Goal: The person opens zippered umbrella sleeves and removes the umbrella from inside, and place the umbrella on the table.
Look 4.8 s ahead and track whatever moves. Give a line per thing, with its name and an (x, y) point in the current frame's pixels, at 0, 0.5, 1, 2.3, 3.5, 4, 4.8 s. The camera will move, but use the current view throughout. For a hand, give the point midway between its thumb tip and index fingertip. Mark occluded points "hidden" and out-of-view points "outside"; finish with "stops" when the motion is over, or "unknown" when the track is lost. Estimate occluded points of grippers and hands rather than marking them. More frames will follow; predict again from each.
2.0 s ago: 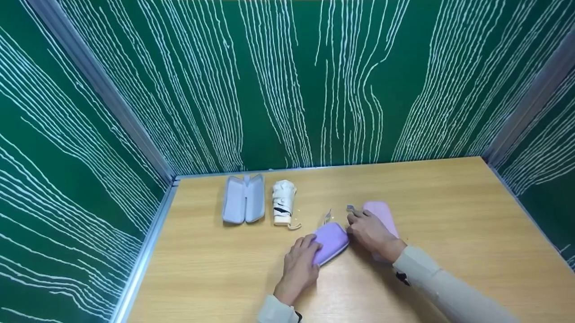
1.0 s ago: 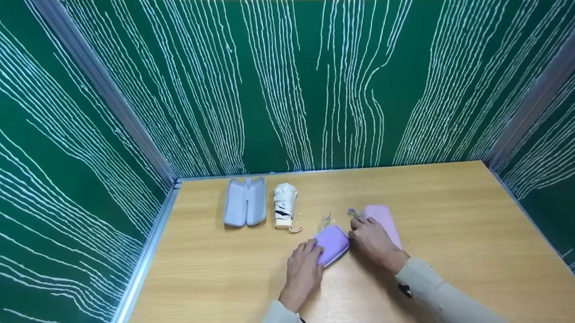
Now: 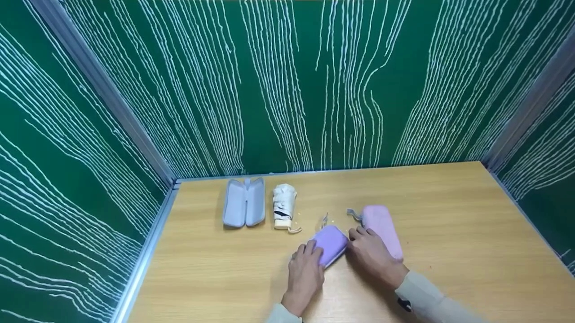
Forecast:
left hand: (334, 255) (334, 256) (334, 257) (331, 265) (332, 270) (336, 267) (340, 266)
right hand: (362, 241) (361, 242) (360, 243) (359, 246) (355, 251) stops

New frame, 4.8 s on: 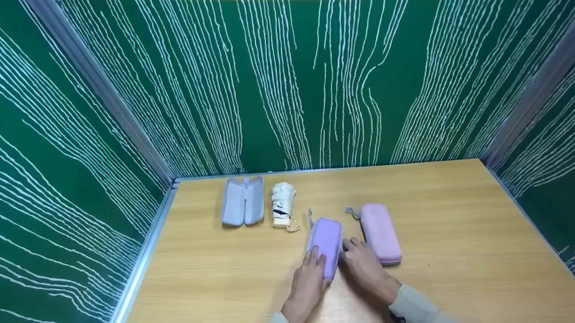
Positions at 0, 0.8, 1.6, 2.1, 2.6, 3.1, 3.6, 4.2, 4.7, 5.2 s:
left hand: (338, 264) (340, 264) (344, 262) (346, 261) (350, 260) stops
right hand: (353, 253) (356, 257) (357, 261) (359, 264) (363, 264) (367, 264) stops

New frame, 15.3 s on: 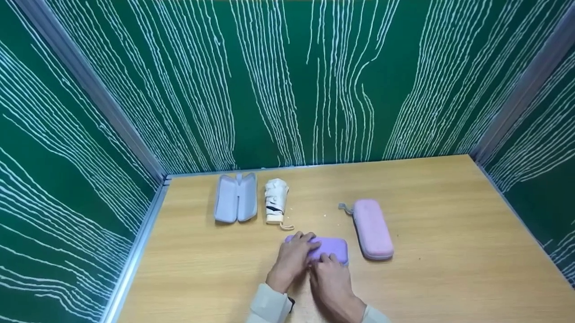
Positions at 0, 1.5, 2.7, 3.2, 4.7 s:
right hand: (326, 267) (347, 250) (341, 260) (340, 264) (347, 256)

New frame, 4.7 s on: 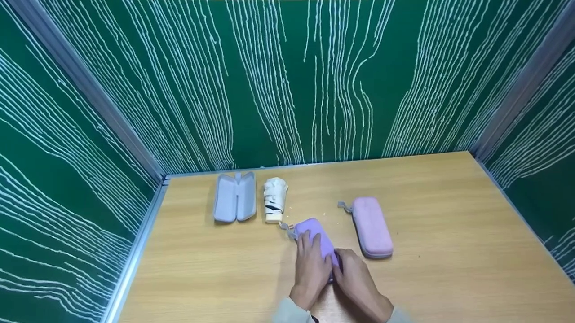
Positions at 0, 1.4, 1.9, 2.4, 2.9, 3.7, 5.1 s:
purple zippered umbrella case: (316, 249) (315, 250) (312, 250) (310, 251) (309, 251) (310, 251) (302, 252)
left hand: (336, 242) (338, 245) (331, 244) (326, 241) (321, 240) (307, 238) (286, 244)
right hand: (346, 254) (346, 258) (338, 253) (335, 251) stops

